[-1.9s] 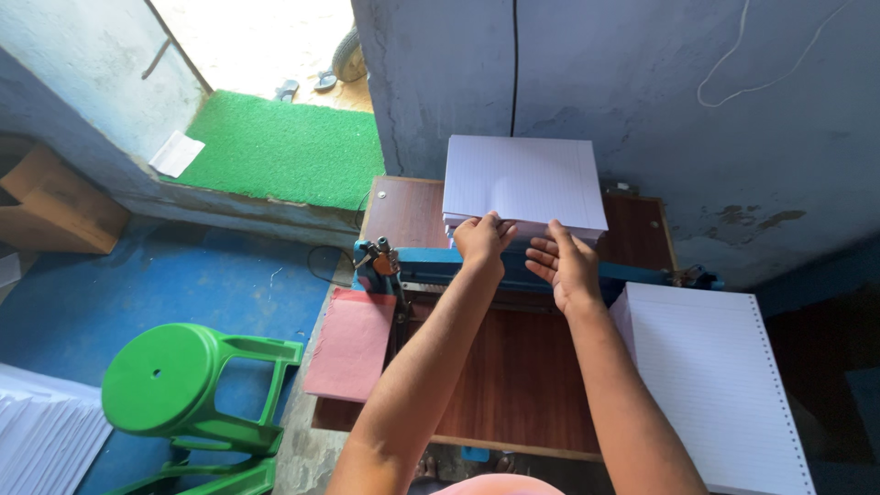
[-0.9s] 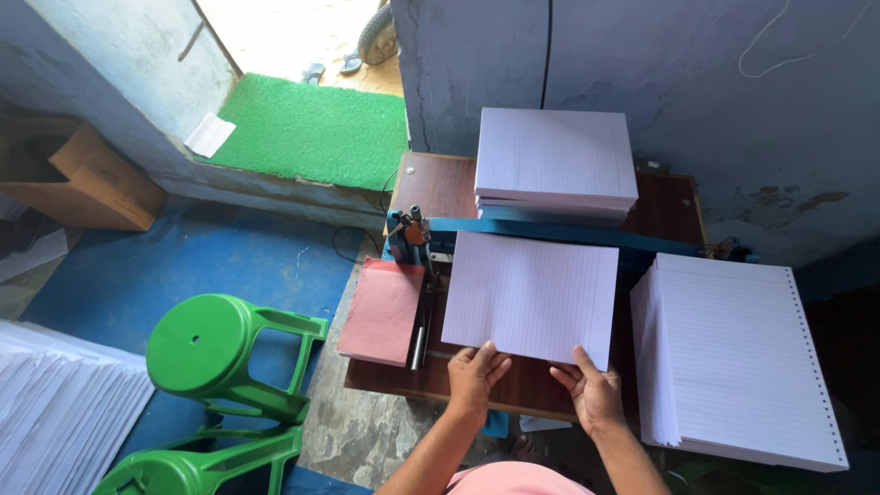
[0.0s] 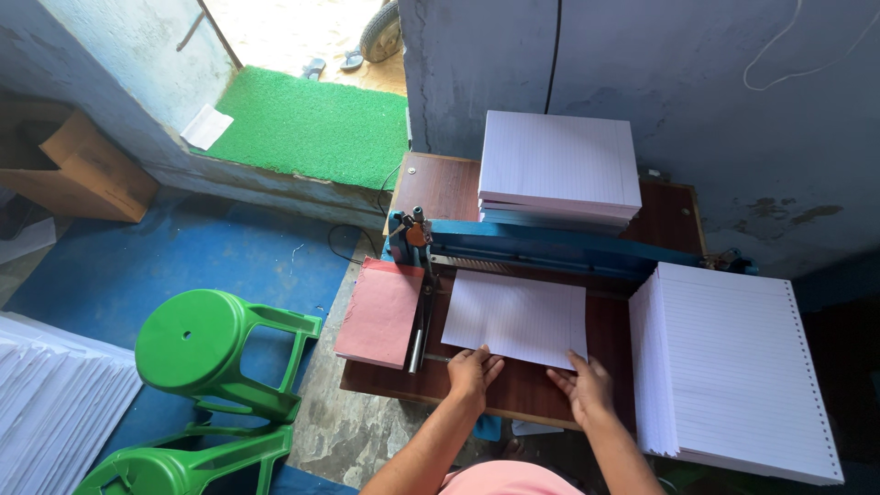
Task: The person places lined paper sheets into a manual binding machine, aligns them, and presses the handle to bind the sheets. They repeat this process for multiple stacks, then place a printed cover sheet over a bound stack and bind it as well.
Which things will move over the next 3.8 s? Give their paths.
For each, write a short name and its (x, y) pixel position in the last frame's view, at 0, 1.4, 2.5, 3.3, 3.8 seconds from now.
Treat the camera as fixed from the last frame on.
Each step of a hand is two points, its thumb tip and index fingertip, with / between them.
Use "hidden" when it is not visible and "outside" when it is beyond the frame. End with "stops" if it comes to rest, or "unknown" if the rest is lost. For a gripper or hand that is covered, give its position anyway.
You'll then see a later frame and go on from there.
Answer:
left hand: (484, 345)/(490, 348) (478, 339)/(477, 344) stops
right hand: (569, 352)/(570, 353) (565, 348)/(570, 338) (554, 360)/(574, 337) (576, 340)/(580, 332) (577, 340)/(575, 340)

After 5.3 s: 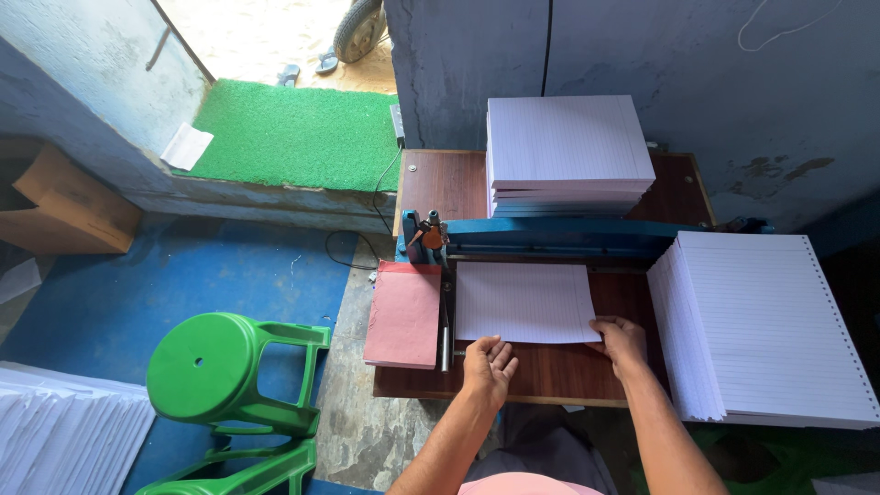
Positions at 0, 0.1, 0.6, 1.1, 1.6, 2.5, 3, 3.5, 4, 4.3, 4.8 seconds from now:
bundle of lined paper sheets: (525, 302) (525, 303) (520, 303) (519, 313) (518, 316) (527, 312) (574, 273) (614, 270) (728, 324) (745, 335) (746, 332)
left hand: (494, 340)/(491, 342) (492, 341)/(493, 341) (487, 336)/(491, 338) (487, 360)/(491, 361) (484, 363)/(487, 364) (544, 331)/(552, 313) (537, 267)/(542, 255) (555, 255)/(560, 255) (663, 288)/(655, 279) (679, 298)/(670, 294) (677, 288)/(669, 294)
right hand: (592, 321)/(591, 321) (592, 320)/(590, 321) (588, 320)/(586, 319) (577, 352)/(571, 356) (563, 351)/(562, 356) (584, 326)/(566, 331) (624, 293)/(626, 272) (690, 308)/(677, 297) (797, 348)/(786, 342) (810, 362)/(818, 356) (808, 357)/(821, 346)

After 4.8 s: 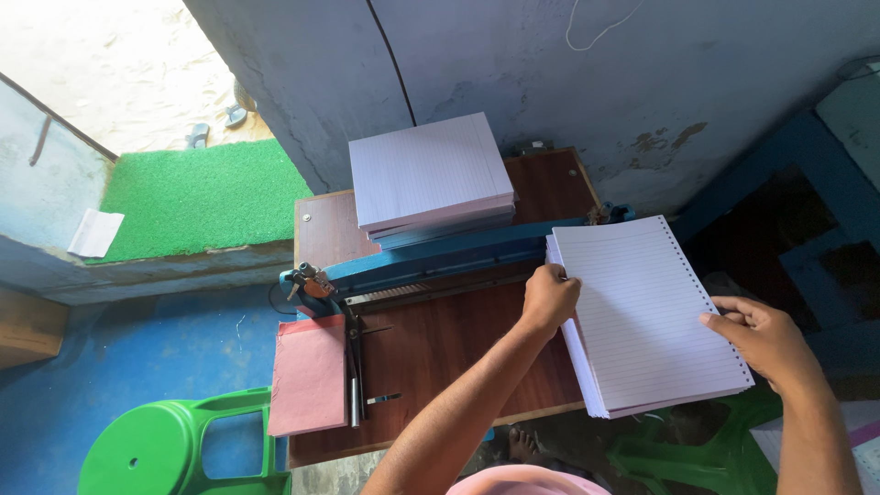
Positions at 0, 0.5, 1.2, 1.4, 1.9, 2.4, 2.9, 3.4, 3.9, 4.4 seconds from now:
left hand: (576, 282)/(573, 288) (592, 285)/(580, 288) (593, 285)/(572, 283) (591, 287)/(575, 288) (590, 285)/(577, 286) (589, 284)/(578, 289) (593, 292)/(565, 284) (620, 300)/(556, 290) (622, 300)/(555, 282) (569, 288)/(535, 285)
right hand: (705, 320)/(717, 306) (700, 319)/(714, 305) (701, 320)/(720, 304) (701, 318)/(718, 303) (700, 318)/(718, 302) (701, 318)/(720, 303) (699, 318)/(720, 302) (682, 282)/(699, 281) (672, 294)/(707, 284) (641, 231)/(669, 203)

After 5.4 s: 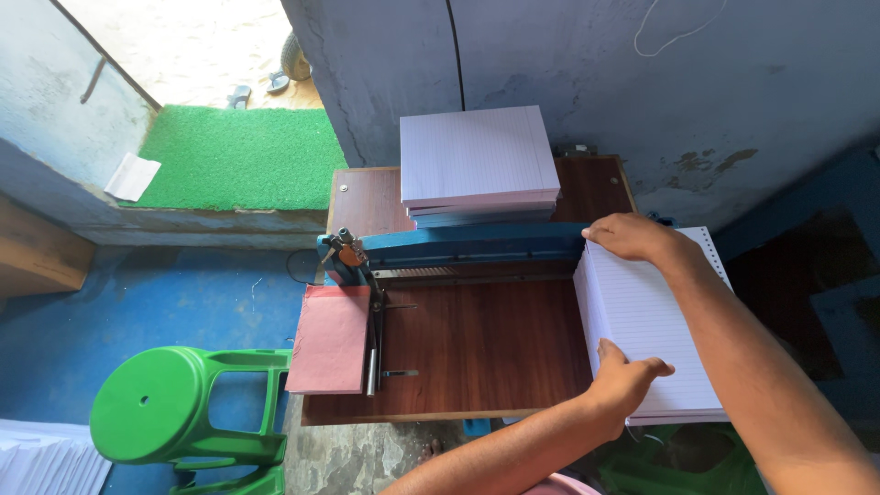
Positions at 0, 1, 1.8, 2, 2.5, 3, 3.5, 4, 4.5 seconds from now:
bundle of lined paper sheets: (477, 153) (477, 153) (479, 152) (479, 152) (477, 147) (475, 151) (477, 175) (475, 259) (477, 334)
left hand: (671, 366)/(602, 347) (574, 292)/(572, 296) (519, 281)/(518, 278) (513, 278)/(518, 276) (487, 198)/(493, 207) (459, 184)/(468, 191) (452, 213)/(460, 218) (443, 306)/(456, 307) (455, 370)/(464, 375)
right hand: (586, 231)/(592, 236) (537, 200)/(540, 183) (514, 191)/(512, 187) (517, 189)/(514, 184) (514, 187)/(516, 183) (525, 166)/(525, 165) (542, 213)/(532, 215) (535, 306)/(530, 305) (538, 366)/(536, 370)

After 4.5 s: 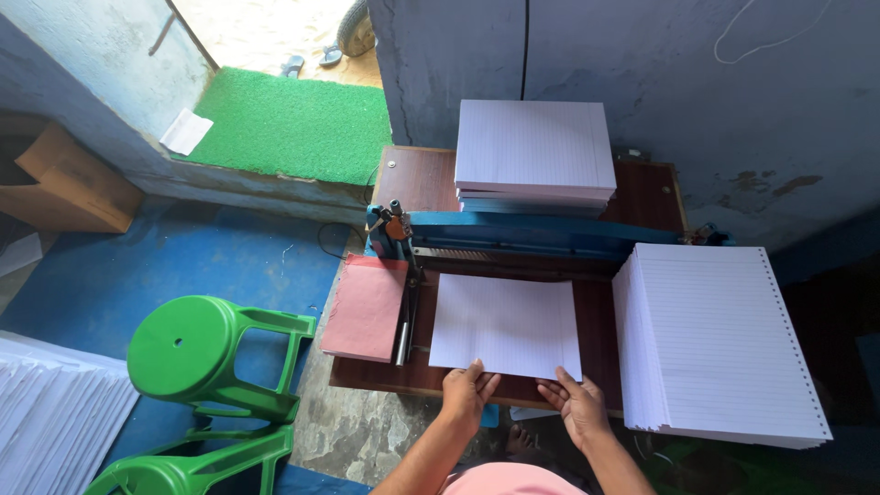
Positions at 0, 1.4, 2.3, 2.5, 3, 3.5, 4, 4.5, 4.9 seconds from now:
bundle of lined paper sheets: (505, 325) (491, 301) stops
left hand: (475, 358)/(484, 365) (466, 326)/(473, 328) (470, 321)/(464, 333) (472, 323)/(466, 332) (470, 329)/(463, 335) stops
right hand: (559, 366)/(557, 370) (555, 338)/(556, 329) (557, 309)/(568, 302) (554, 304)/(557, 301) (552, 300)/(559, 292) (540, 302)/(558, 292) stops

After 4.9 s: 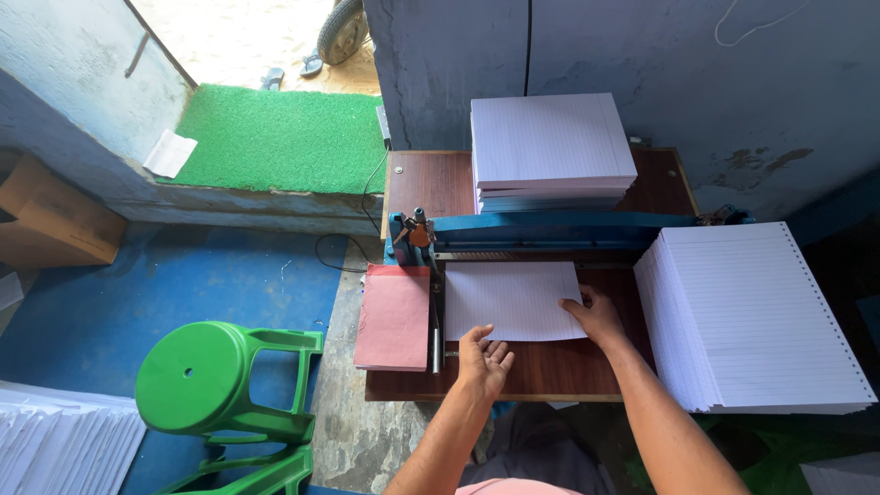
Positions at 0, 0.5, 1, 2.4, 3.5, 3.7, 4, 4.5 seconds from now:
bundle of lined paper sheets: (513, 301) (514, 301) (510, 300) (519, 297) (651, 277) (710, 300) (728, 319) (734, 319)
left hand: (489, 329)/(487, 341) (488, 335)/(487, 341) (481, 334)/(487, 336) (514, 314)/(527, 299) (588, 255)/(592, 251) (647, 270)/(640, 263) (674, 288)/(660, 286) (681, 291)/(659, 291)
right hand: (556, 299)/(571, 286) (561, 298)/(571, 289) (575, 298)/(573, 286) (610, 296)/(578, 298) (730, 310)/(719, 305) (783, 327)/(782, 321) (798, 345)/(805, 343) (797, 349)/(809, 350)

